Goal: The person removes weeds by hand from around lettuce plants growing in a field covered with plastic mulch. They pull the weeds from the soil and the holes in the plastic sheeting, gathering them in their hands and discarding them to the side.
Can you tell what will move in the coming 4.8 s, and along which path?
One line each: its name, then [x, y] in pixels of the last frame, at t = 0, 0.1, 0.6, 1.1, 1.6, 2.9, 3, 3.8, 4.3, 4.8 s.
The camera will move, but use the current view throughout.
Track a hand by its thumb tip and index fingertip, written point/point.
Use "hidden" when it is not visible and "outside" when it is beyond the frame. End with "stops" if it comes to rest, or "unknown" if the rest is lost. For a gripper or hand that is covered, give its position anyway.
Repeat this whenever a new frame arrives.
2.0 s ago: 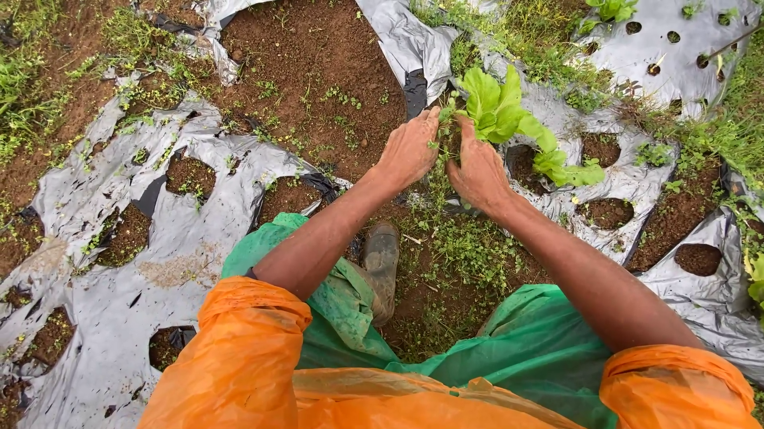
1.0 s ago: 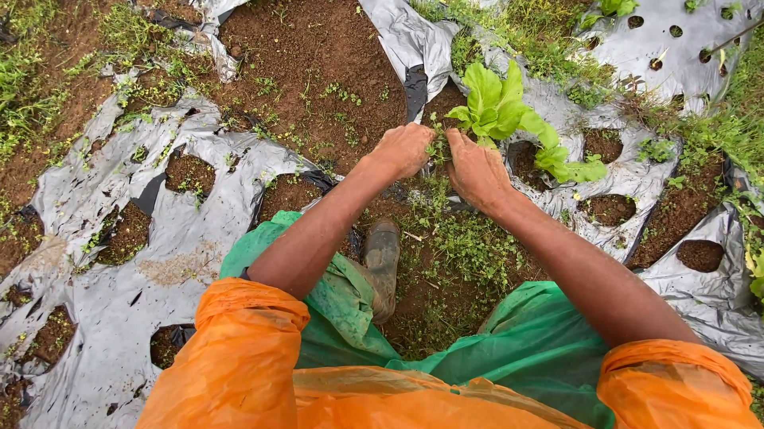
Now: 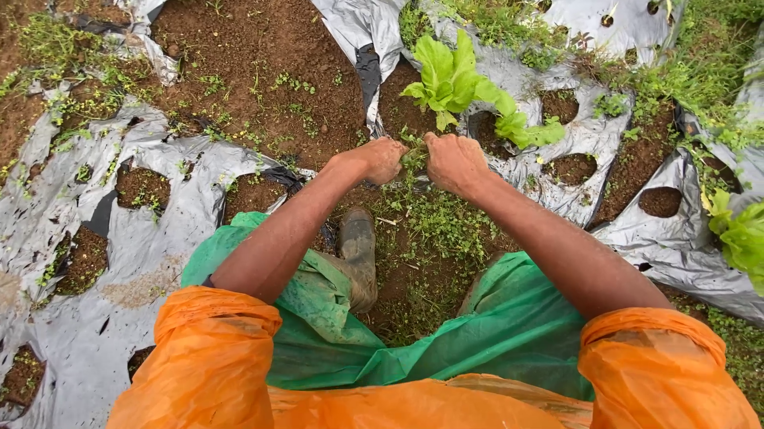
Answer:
bunch of leafy green weeds: hidden hidden [539, 57] [539, 57] [539, 57] [528, 63] [521, 64] hidden hidden [573, 69]
left hand: [399, 165]/[406, 157] [404, 175]/[408, 164] [410, 152]/[405, 144] [457, 101]/[466, 87] [520, 114]/[513, 79] [512, 115]/[509, 86] [510, 117]/[505, 90] [516, 114]/[511, 83] [581, 164]/[576, 167] [613, 210]/[614, 207]
right hand: [440, 159]/[432, 151] [442, 167]/[434, 155] [433, 182]/[435, 175] [543, 115]/[546, 111] [536, 88]/[544, 87] [521, 56]/[535, 60] [512, 59]/[528, 59] [530, 64]/[532, 76] unknown

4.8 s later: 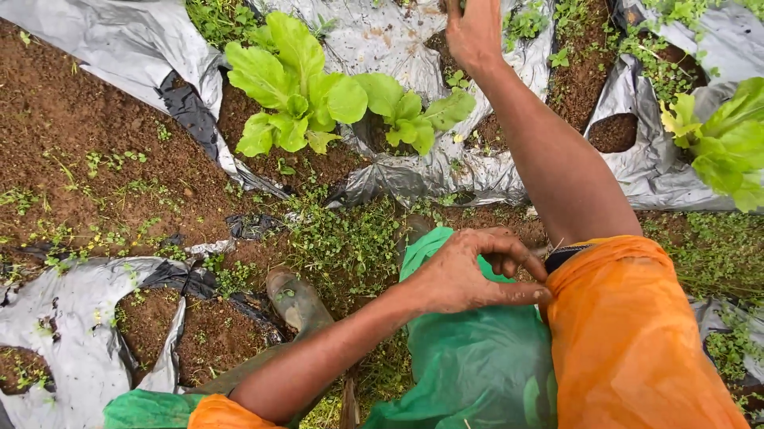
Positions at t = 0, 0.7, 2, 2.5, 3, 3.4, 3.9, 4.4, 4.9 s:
bunch of leafy green weeds: [454, 6] [462, 7] hidden [261, 90] [276, 52] [285, 28] [295, 3] [303, 40] [297, 23]
left hand: [544, 299]/[546, 281] [519, 263]/[526, 248] unknown
right hand: outside [468, 16]/[467, 5] unknown

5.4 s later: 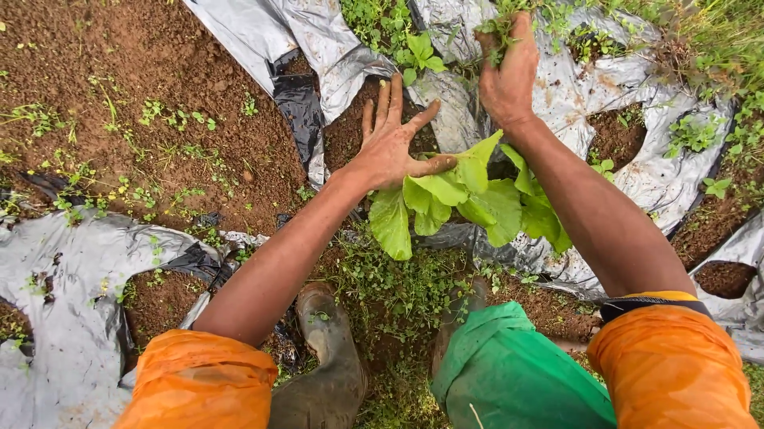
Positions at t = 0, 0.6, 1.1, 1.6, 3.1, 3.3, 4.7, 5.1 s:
bunch of leafy green weeds: [498, 32] [410, 52] [387, 50] [383, 34] [356, 25] [386, 17] outside [358, 2]
left hand: [450, 164]/[439, 97] [422, 96]/[386, 59] [383, 101]/[325, 23] [311, 107]/[330, 23] [294, 98]/[333, 24] [296, 100]/[334, 23] [306, 91]/[330, 24] [328, 103]/[330, 23]
right hand: [492, 49]/[484, 29] [440, 59]/[424, 41] [424, 61]/[395, 41] [420, 47]/[396, 5] [374, 13]/outside [402, 13]/[410, 2] outside [377, 10]/outside

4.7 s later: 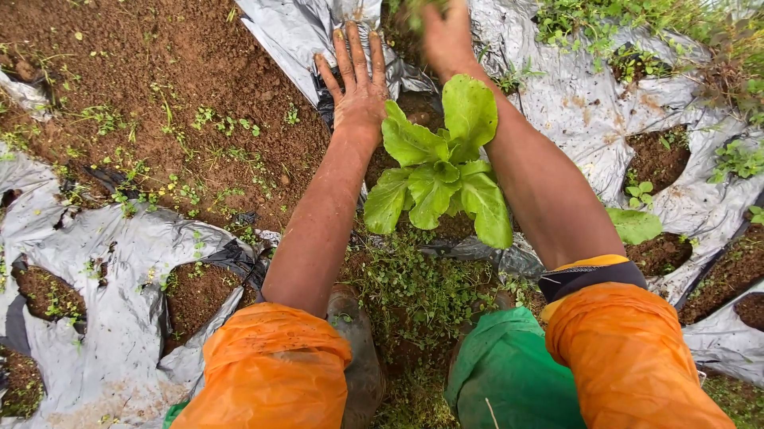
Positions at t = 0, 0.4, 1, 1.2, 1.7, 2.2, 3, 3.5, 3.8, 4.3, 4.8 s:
bunch of leafy green weeds: [414, 12] [404, 14] [395, 13] [388, 14] [418, 12] [392, 16] [492, 57] [507, 56] [442, 61] [453, 35] outside
left hand: [348, 98]/[376, 35] [368, 111]/[376, 34] [349, 102]/[380, 34] [376, 107]/[378, 35] [419, 118]/[376, 35] [416, 128]/[381, 44] [415, 112]/[379, 31] [424, 110]/[378, 31] [403, 106]/[377, 31] [383, 114]/[378, 29] outside
right hand: [413, 2]/outside [422, 22]/outside [392, 13]/[417, 12] [390, 8]/outside [428, 19]/[429, 12] [405, 39]/outside [545, 98]/[514, 67] [521, 90]/[506, 62] [470, 64]/[446, 30] [463, 45]/[459, 22] outside

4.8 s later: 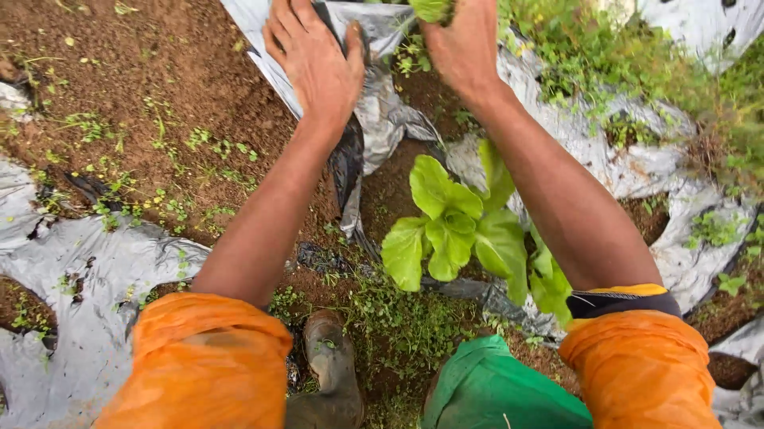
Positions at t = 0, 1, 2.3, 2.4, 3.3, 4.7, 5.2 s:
bunch of leafy green weeds: [431, 10] outside outside outside outside outside outside
left hand: [351, 20]/outside [347, 46]/outside [343, 45]/[316, 21] [340, 47]/[314, 21] [342, 51]/[320, 29] [343, 51]/[321, 26] [340, 50]/[314, 16]
right hand: [428, 7]/outside [391, 22]/outside [392, 28]/outside [384, 20]/outside [358, 6]/outside [391, 16]/outside outside

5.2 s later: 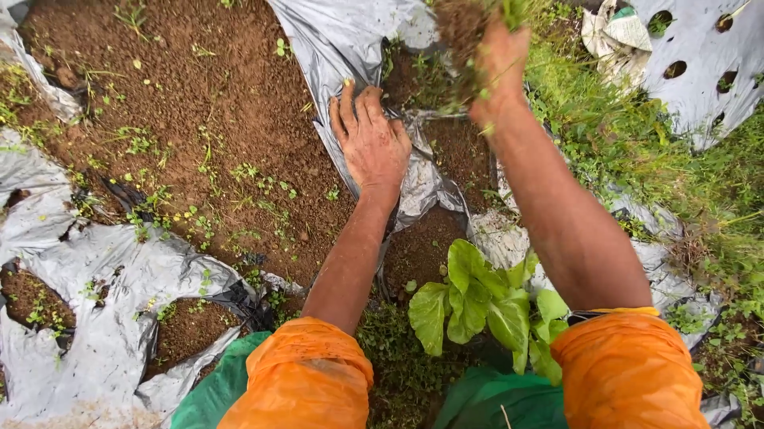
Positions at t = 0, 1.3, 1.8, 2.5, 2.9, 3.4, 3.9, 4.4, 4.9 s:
bunch of leafy green weeds: [475, 33] [475, 54] [407, 75] [458, 66] [527, 47] [497, 78] [522, 78] [407, 83] [441, 75]
right hand: [499, 23]/[497, 10] [477, 79]/[467, 42] [446, 84]/[432, 71] [442, 76]/[438, 66] [524, 70]/[546, 33] [512, 118]/[510, 60] [524, 66]/[532, 58] [456, 87]/[424, 68] [454, 100]/[445, 65]

